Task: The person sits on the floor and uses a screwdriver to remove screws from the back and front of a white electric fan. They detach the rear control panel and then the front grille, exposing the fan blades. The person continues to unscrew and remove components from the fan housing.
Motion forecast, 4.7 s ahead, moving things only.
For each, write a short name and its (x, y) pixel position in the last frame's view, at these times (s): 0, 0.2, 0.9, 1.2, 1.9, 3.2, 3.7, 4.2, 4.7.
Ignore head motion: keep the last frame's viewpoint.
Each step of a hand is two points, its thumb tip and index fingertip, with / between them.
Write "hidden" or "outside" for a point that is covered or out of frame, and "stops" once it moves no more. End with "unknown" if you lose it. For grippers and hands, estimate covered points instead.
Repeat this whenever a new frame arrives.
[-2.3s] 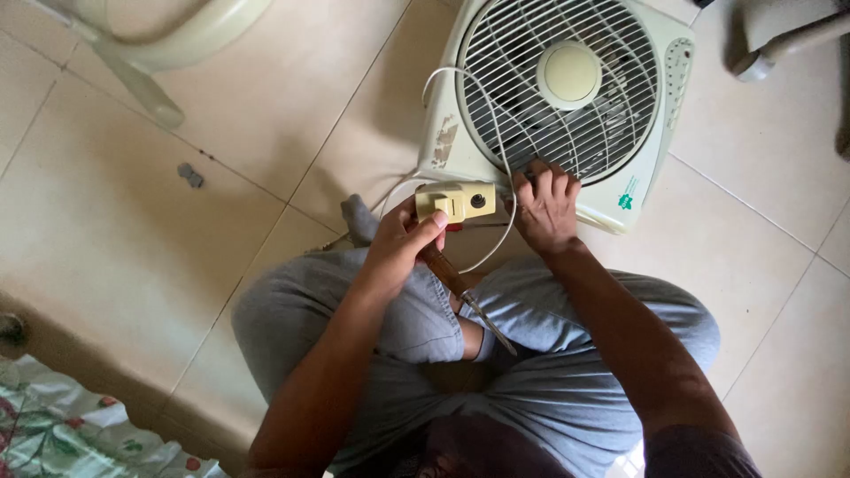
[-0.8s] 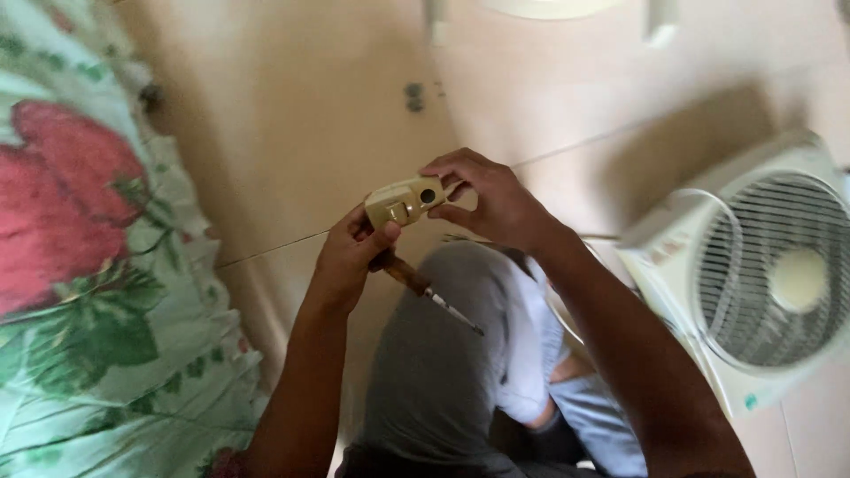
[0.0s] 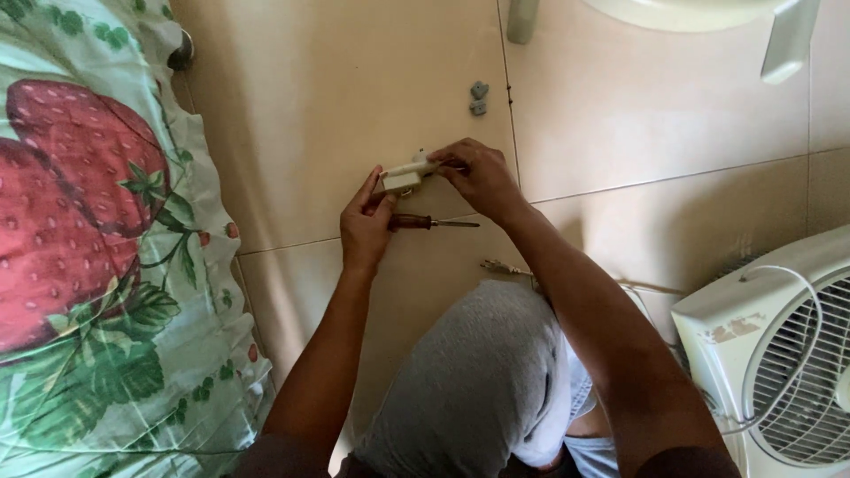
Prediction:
white box fan: (790, 358) (790, 358) (790, 358) (790, 358) (839, 267) outside outside outside outside
cream plastic mounting bracket: (406, 174) (412, 170) (552, 225) (664, 270) stops
off-white plastic mounting bracket: hidden hidden outside outside outside hidden (734, 367) (792, 359) outside
amber-handled screwdriver with red cap: (422, 222) (427, 217) (619, 227) (849, 405) (762, 304) (728, 365) (731, 358) (728, 397) outside
left hand: (393, 198)/(378, 168) (400, 194)/(375, 162) (585, 203)/(587, 194) (836, 400)/(843, 394) (760, 314)/(765, 292) (722, 383)/(716, 358) (722, 376)/(714, 355) (731, 422)/(729, 392) outside
right hand: (440, 171)/(434, 158) (443, 168)/(439, 152) (716, 328)/(719, 300) outside (761, 411)/(774, 398) (803, 439)/(790, 417) (747, 399)/(796, 396) (841, 398)/outside outside

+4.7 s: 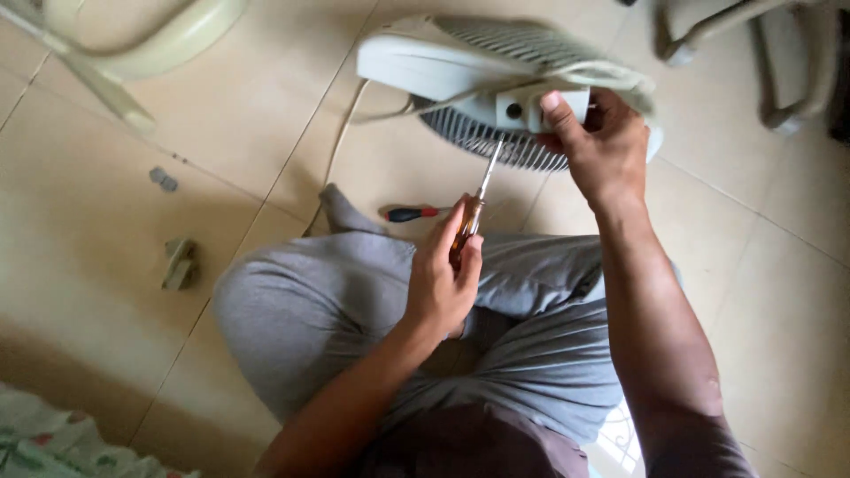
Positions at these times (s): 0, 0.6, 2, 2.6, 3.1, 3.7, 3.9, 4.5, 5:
white box fan: (491, 86) (508, 116) (512, 107) (506, 103) (504, 107) (508, 101) (511, 97) (519, 85) (528, 97)
off-white plastic mounting bracket: (538, 109) (531, 136) (526, 131) (517, 133) (515, 128) (520, 120) (524, 120) (550, 111) (566, 118)
amber-handled screwdriver with red cap: (473, 212) (507, 188) hidden hidden hidden hidden hidden hidden hidden
left hand: (476, 235)/(463, 195) (481, 233)/(488, 194) (514, 200)/(517, 185) (499, 189)/(504, 172) (487, 193)/(526, 138) (560, 217)/(558, 157) (541, 197)/(508, 141) (590, 172)/(626, 114) (621, 144)/(664, 93)
right hand: (551, 98)/(559, 95) (573, 140)/(583, 133) (580, 134)/(587, 129) (564, 136)/(576, 137) (556, 129)/(569, 134) (572, 119)/(578, 127) (574, 116)/(580, 125) (580, 108)/(586, 117) (591, 111)/(592, 115)

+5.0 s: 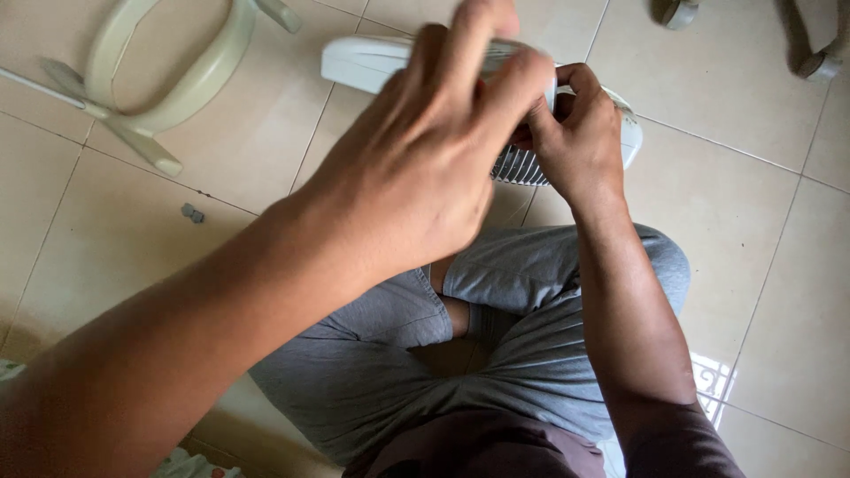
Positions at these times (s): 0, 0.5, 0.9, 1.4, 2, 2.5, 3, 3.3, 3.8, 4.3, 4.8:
white box fan: (485, 80) (486, 91) (479, 71) (491, 95) (481, 96) (492, 101) (496, 104) (493, 106) stops
off-white plastic mounting bracket: (547, 90) (530, 88) (530, 89) (521, 75) (510, 77) (526, 74) (520, 73) (522, 68) (519, 70) (518, 73) (523, 67)
amber-handled screwdriver with red cap: hidden hidden hidden (498, 64) (455, 75) (476, 33) (503, 82) (463, 33) (498, 75) (492, 69) (464, 46)
left hand: (499, 106)/(512, 46) (476, 106)/(513, 41) (507, 125)/(504, 39) (507, 98)/(512, 16) (477, 104)/(429, 27) (509, 108)/(519, 48) (524, 90)/(524, 19) (529, 82)/(494, 50) (501, 92)/(514, 34) (497, 52)/(506, 23) (507, 60)/outside
right hand: (522, 79)/(540, 82) (520, 73)/(539, 84) (516, 71)/(539, 81) (516, 55)/(534, 69) (521, 52)/(537, 73) (528, 49)/(541, 67) (532, 46)/(543, 66) (530, 47)/(542, 68) (535, 45)/(543, 65) (534, 39)/(543, 67) (533, 36)/(544, 59)

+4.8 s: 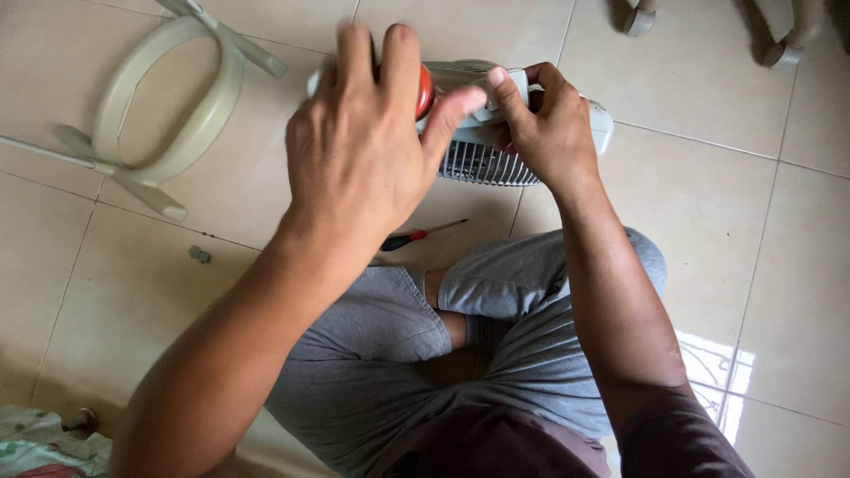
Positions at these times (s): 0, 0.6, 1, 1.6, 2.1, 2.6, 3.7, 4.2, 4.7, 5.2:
white box fan: (465, 130) (469, 129) (462, 123) (461, 124) (458, 122) (461, 120) (452, 119) (446, 114) stops
off-white plastic mounting bracket: (491, 98) (501, 91) (488, 93) (487, 94) (487, 93) (487, 89) (487, 87) (481, 88) (476, 92) (473, 85)
amber-handled screwdriver with red cap: (424, 93) (436, 85) (452, 105) (414, 96) (392, 101) (382, 85) (397, 106) (370, 100) (398, 84) (403, 84)
left hand: (460, 100)/(397, 55) (486, 105)/(454, 90) (427, 142)/(432, 109) (429, 112)/(404, 90) (428, 117)/(413, 80) (445, 108)/(421, 94) (389, 79)/(359, 90) (309, 104)/(321, 115) (384, 116)/(380, 91) (387, 116)/(387, 93)
right hand: (493, 73)/(512, 89) (499, 71)/(517, 88) (501, 68)/(518, 84) (499, 67)/(516, 84) (498, 64)/(516, 80) (498, 61)/(516, 74) (497, 58)/(514, 69) (498, 56)/(509, 68) (502, 71)/(506, 66) (511, 57)/(497, 60)

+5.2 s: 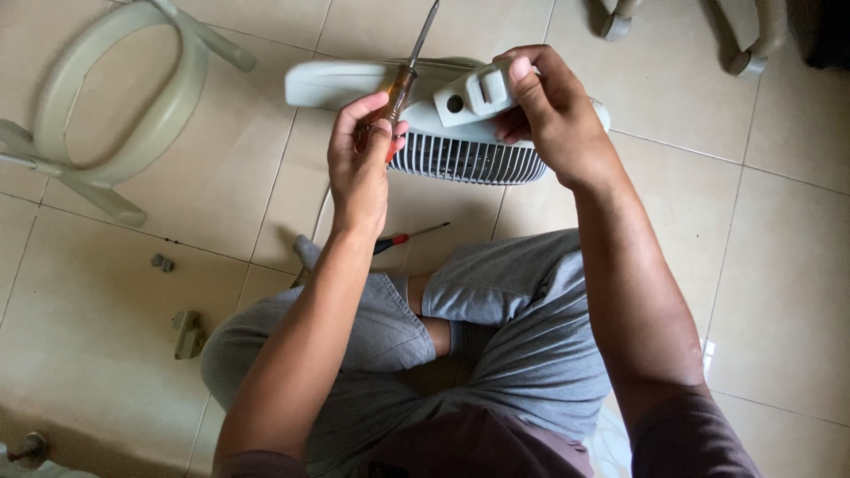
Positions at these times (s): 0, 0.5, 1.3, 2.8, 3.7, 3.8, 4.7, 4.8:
white box fan: (445, 122) (448, 124) (455, 130) (455, 128) (467, 128) (468, 134) stops
off-white plastic mounting bracket: (475, 94) (478, 98) (481, 103) (482, 99) (488, 104) stops
amber-handled screwdriver with red cap: (401, 90) (381, 143) (425, 118) (441, 118) (448, 115) (461, 112) (482, 138) (488, 126)
left hand: (384, 122)/(384, 99) (363, 159)/(337, 131) (466, 144)/(459, 105) (474, 134)/(419, 74) (455, 146)/(459, 57) (462, 135)/(454, 53) (478, 156)/(521, 86) (500, 133)/(521, 66)
right hand: (518, 68)/(498, 71) (520, 67)/(498, 72) (510, 76)/(495, 82) (520, 72)/(497, 75) (525, 80)/(507, 86) (527, 82)/(507, 85) (526, 86)/(507, 94) (526, 86)/(507, 92)

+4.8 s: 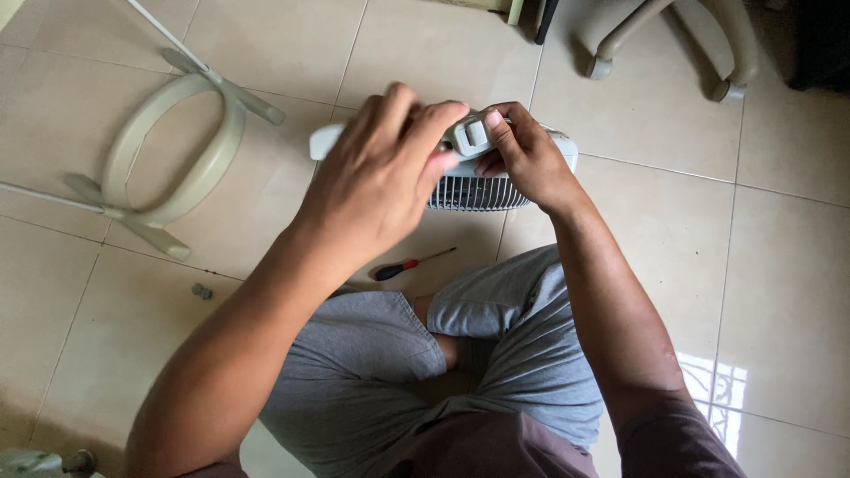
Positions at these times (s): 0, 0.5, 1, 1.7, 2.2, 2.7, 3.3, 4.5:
white box fan: (449, 163) (446, 162) (450, 162) (426, 157) (417, 150) (411, 160) (417, 189) (406, 184)
off-white plastic mounting bracket: (467, 137) (463, 137) (467, 133) (447, 137) (429, 134) (298, 183) (175, 311) (198, 326)
amber-handled screwdriver with red cap: (441, 146) (425, 142) (401, 135) (422, 223) (415, 212) (308, 253) (214, 339) (244, 350)
left hand: (454, 152)/(461, 97) (426, 124)/(404, 106) (381, 118)/(369, 103) (410, 157)/(411, 152) (398, 149)/(401, 132) (267, 203)/(273, 185) (168, 328)/(165, 330) (206, 352)/(198, 356)
right hand: (493, 115)/(481, 122) (492, 112)/(480, 123) (501, 108)/(483, 120) (471, 134)/(464, 127) (476, 110)/(456, 105) (437, 180)/(417, 130) (432, 284)/(435, 251) (442, 241)/(443, 201)

